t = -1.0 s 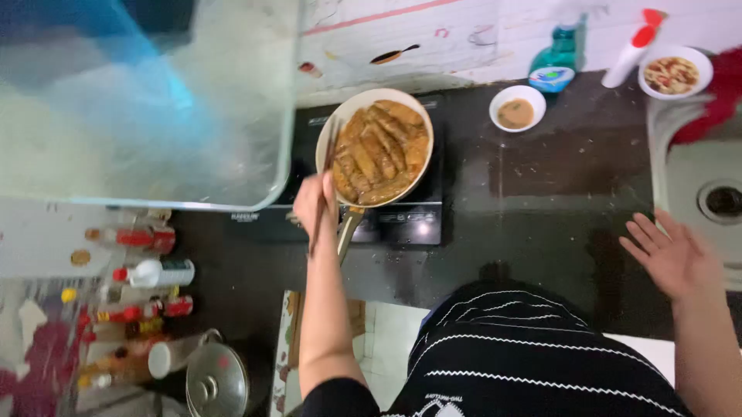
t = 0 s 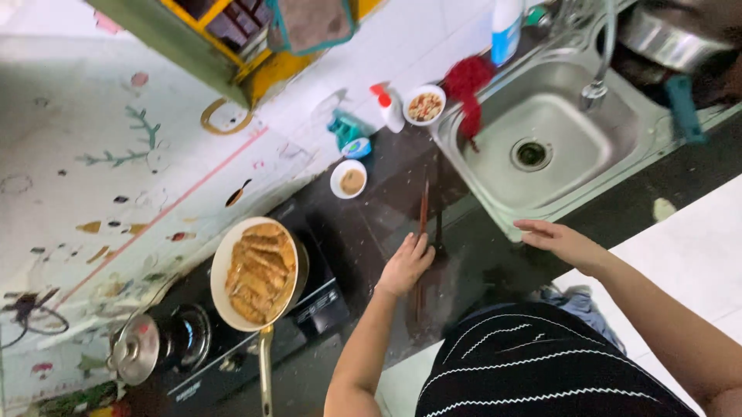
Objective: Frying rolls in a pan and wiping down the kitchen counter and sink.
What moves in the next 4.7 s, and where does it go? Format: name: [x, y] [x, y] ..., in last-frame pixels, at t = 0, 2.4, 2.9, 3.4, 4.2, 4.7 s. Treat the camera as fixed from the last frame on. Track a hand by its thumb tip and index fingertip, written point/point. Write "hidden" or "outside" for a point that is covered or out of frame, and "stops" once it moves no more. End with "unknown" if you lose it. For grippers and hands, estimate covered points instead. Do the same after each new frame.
long wooden chopstick: [422, 246] [368, 151] stops
long wooden chopstick: [425, 246] hidden [403, 188] [403, 198] [504, 134] [367, 137]
olive green cleaning cloth: hidden hidden [477, 245] [346, 348] [457, 195] [410, 242]
left hand: [421, 263]/[430, 246] [467, 142]/[431, 117] [461, 279]/[446, 261] [366, 348]/[338, 342] [469, 208]/[460, 182] [433, 266]/[405, 242]

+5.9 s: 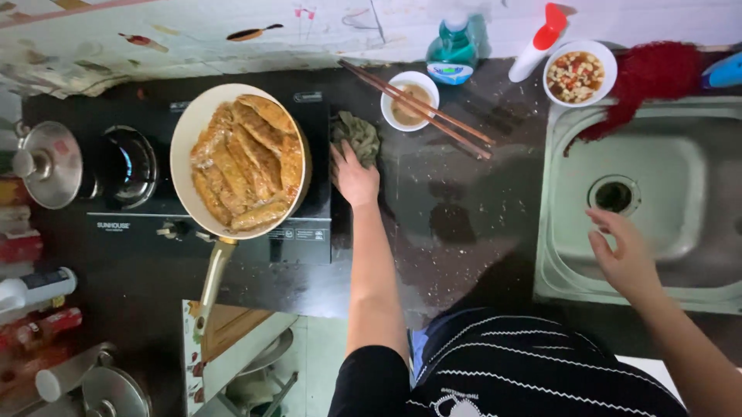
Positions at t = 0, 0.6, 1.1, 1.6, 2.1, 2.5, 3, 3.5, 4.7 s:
olive green cleaning cloth: [356, 140] [558, 215] [371, 282] [608, 291] [418, 269] [468, 190] [551, 289] [320, 282] [376, 267]
left hand: [368, 167]/[342, 143] [528, 232]/[533, 204] [376, 311]/[396, 292] [575, 319]/[620, 308] [429, 301]/[428, 263] [491, 225]/[483, 182] [513, 318]/[537, 299] [320, 314]/[319, 287] [377, 299]/[385, 274]
right hand: [590, 236]/[589, 212] [607, 303]/[607, 277] [629, 356]/[632, 332] [652, 392]/[655, 370] [658, 387]/[662, 363] [660, 384]/[661, 361] [627, 351]/[627, 330] [498, 316]/[492, 295] [433, 349]/[432, 330]

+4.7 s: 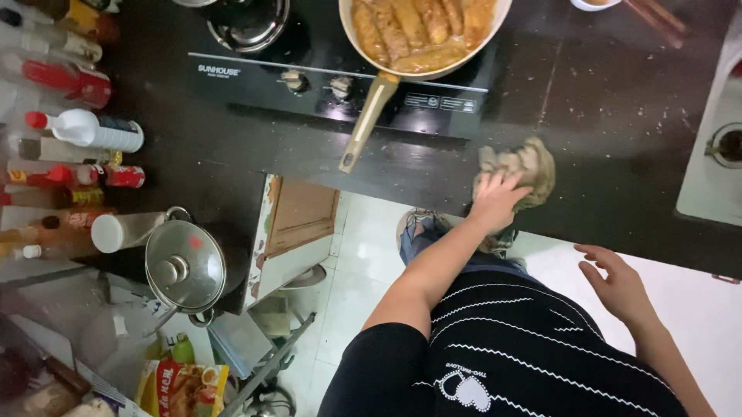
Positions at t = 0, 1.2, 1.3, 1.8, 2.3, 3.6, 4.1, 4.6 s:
olive green cleaning cloth: [518, 173] [481, 73] [489, 58] [504, 46] [455, 177] [543, 40] [609, 199] [393, 164]
left hand: [507, 208]/[527, 183] [507, 84]/[505, 54] [516, 69]/[510, 39] [528, 68]/[522, 47] [458, 220]/[457, 184] [543, 88]/[548, 48] [577, 240]/[605, 207] [389, 208]/[394, 175]
right hand: [580, 265]/[576, 248] [621, 234]/[647, 206] [611, 226]/[651, 196] [600, 229]/[649, 202] [598, 227]/[643, 201] [602, 239]/[647, 217] [596, 241]/[641, 199] [590, 232]/[613, 195]

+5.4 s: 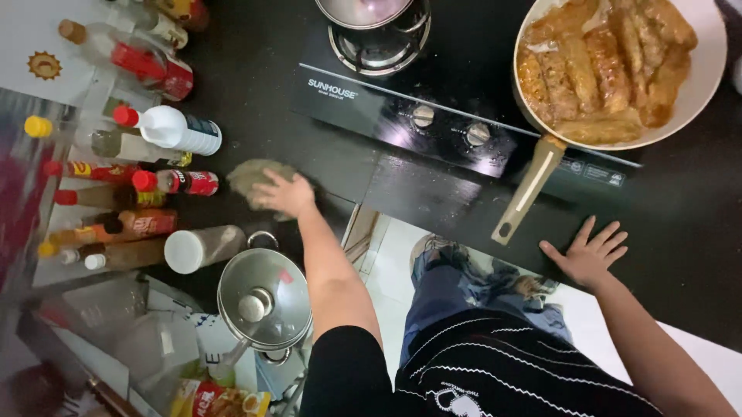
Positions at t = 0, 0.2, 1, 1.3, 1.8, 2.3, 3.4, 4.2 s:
olive green cleaning cloth: [262, 185] [305, 149] [352, 153] [336, 101] [444, 86] [480, 23] [481, 98] [424, 86]
left hand: [297, 173]/[263, 170] [344, 160]/[314, 143] [355, 154]/[334, 134] [358, 107]/[351, 79] [436, 101]/[440, 67] [478, 41]/[480, 35] [473, 107]/[493, 105] [413, 92]/[432, 82]

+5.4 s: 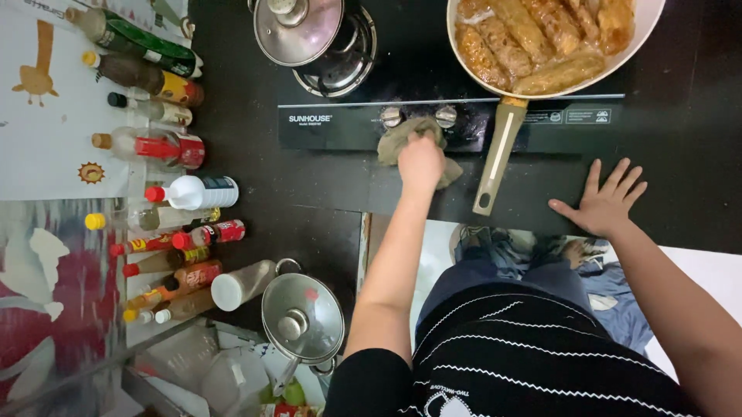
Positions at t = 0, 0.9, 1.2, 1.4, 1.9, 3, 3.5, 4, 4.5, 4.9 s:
olive green cleaning cloth: [415, 146] [542, 167] [409, 182] [387, 164] [540, 178] [583, 230] outside outside outside outside
left hand: [435, 148]/[430, 138] [545, 182]/[549, 158] [397, 182]/[388, 170] [403, 171]/[372, 152] [553, 199]/[551, 165] [568, 201]/[582, 179] [637, 212]/[641, 196] outside outside outside
right hand: [550, 206]/[598, 163] [552, 213]/[591, 161] [592, 218]/[608, 183] [594, 241]/[602, 208] [609, 261]/[604, 244] [601, 230]/[602, 225] outside outside outside outside

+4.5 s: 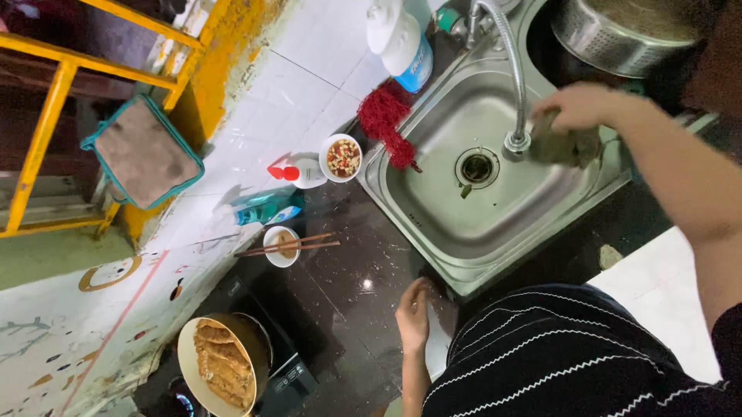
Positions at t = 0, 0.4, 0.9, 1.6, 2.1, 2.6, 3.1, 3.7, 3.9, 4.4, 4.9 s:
olive green cleaning cloth: [565, 139] [516, 42] [542, 160] [530, 145] [533, 169] [550, 152] [548, 182] [543, 169] [523, 190] [458, 215] [613, 138]
left hand: [423, 292]/[421, 280] [464, 242]/[463, 230] [549, 173]/[522, 142] [555, 162]/[539, 143] [529, 149]/[516, 149] [561, 154]/[540, 128] [546, 141]/[537, 144] [533, 168]/[521, 153] [515, 176]/[514, 164] [482, 230]/[475, 224] [614, 189]/[619, 162]
right hand: [559, 129]/[530, 100] [525, 46]/[528, 22] [537, 168]/[531, 147] [556, 127]/[526, 139] [556, 140]/[534, 151] [552, 132]/[541, 135] [541, 173]/[547, 164] [567, 158]/[554, 157] [549, 164]/[535, 165] [549, 213]/[541, 190] [639, 166]/[620, 138]

